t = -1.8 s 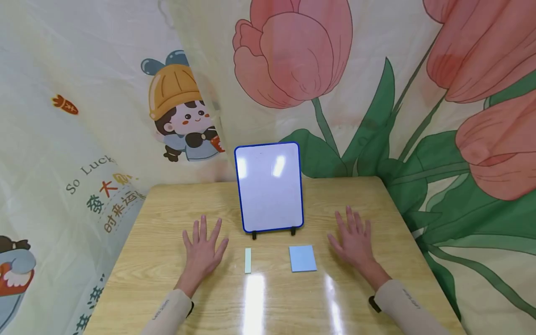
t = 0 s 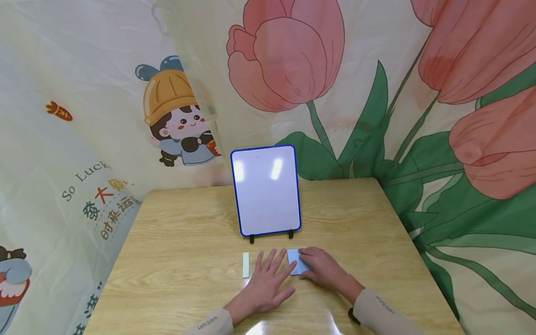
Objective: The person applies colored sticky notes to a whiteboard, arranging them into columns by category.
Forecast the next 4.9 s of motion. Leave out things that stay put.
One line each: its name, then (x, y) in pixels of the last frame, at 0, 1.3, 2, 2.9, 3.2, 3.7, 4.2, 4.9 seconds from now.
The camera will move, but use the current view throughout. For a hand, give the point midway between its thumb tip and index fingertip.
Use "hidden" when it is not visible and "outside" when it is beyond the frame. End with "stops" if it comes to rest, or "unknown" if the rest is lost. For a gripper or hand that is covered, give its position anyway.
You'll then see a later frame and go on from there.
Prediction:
blue square sticky note: (296, 261) (299, 256) (301, 252) (299, 246) (300, 243) (301, 240) (308, 231) (308, 228)
left hand: (293, 277) (302, 291) (304, 286) stops
right hand: (297, 268) (298, 255) (303, 252) (301, 241) (302, 239) (306, 234) (314, 230) (314, 227)

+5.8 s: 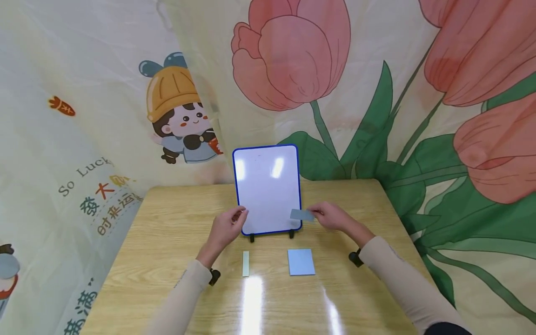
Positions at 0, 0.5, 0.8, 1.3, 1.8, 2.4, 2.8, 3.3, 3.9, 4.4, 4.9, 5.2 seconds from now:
blue square sticky note: (301, 215) (281, 195) (265, 184) (248, 168) (247, 170) (248, 175) (249, 178) (249, 178) stops
left hand: (245, 212) (230, 179) (225, 165) (230, 159) (229, 160) (231, 162) stops
right hand: (307, 213) (285, 192) (269, 182) (253, 168) (253, 170) (254, 180) (253, 184) (253, 184) (248, 187) (239, 184) (244, 185) (250, 185)

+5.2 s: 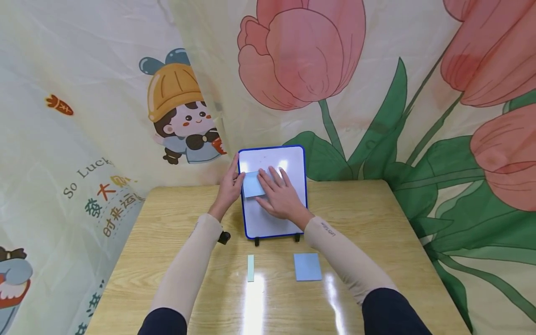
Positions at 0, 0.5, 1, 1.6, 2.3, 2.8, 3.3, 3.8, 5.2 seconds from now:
left hand: (239, 162) (239, 162) (238, 162) (238, 162) (235, 170) (227, 186) (221, 214) unknown
right hand: (255, 188) (253, 192) (242, 193) (257, 190) (275, 197) (301, 204) (324, 214) (335, 222) (313, 247)

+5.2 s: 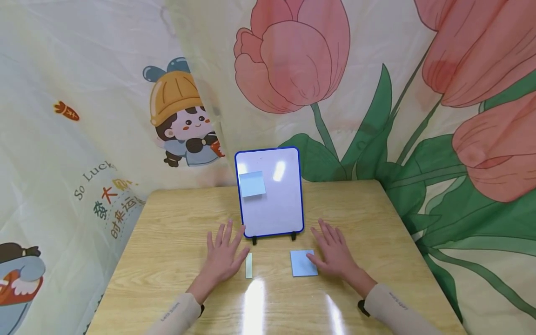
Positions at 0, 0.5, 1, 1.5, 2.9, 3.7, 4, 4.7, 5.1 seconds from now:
blue square sticky note: (304, 262) (304, 262) (304, 262) (304, 262) (303, 258) (303, 251) (303, 249) (302, 244) (303, 242)
left hand: (244, 239) (269, 251) (290, 277) (292, 281) (303, 290) stops
right hand: (309, 243) (301, 258) (301, 270) (303, 271) (304, 258) (306, 249) (305, 246) (305, 240) (306, 237)

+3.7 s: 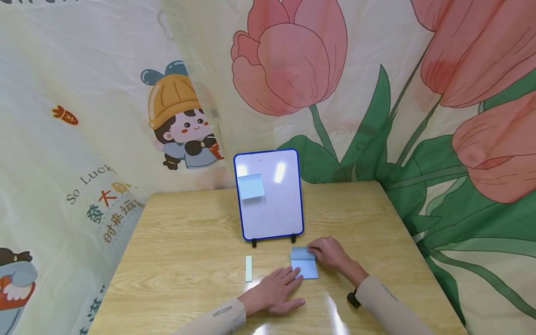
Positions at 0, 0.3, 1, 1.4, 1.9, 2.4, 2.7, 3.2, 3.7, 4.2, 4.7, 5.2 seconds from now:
blue square sticky note: (303, 254) (302, 252) (302, 247) (302, 245) (306, 236) (301, 230) (296, 224) (289, 217) (282, 211) (273, 207) (260, 208) (252, 207)
left hand: (302, 291) (303, 291) (303, 290) (303, 290) (303, 291) (303, 291) (303, 291) (305, 288) (304, 282) (265, 248) (231, 204) (233, 197)
right hand: (306, 251) (305, 248) (305, 242) (306, 240) (311, 234) (308, 228) (306, 222) (297, 215) (290, 211) (281, 208) (268, 209) (259, 209)

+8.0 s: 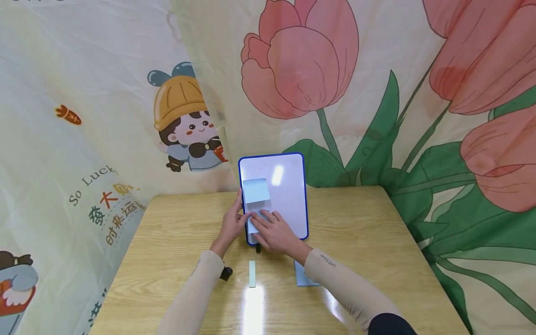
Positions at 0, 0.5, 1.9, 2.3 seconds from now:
left hand: (243, 201) (243, 201) (242, 206) (236, 216)
right hand: (250, 228) (255, 231) (279, 231) (303, 227)

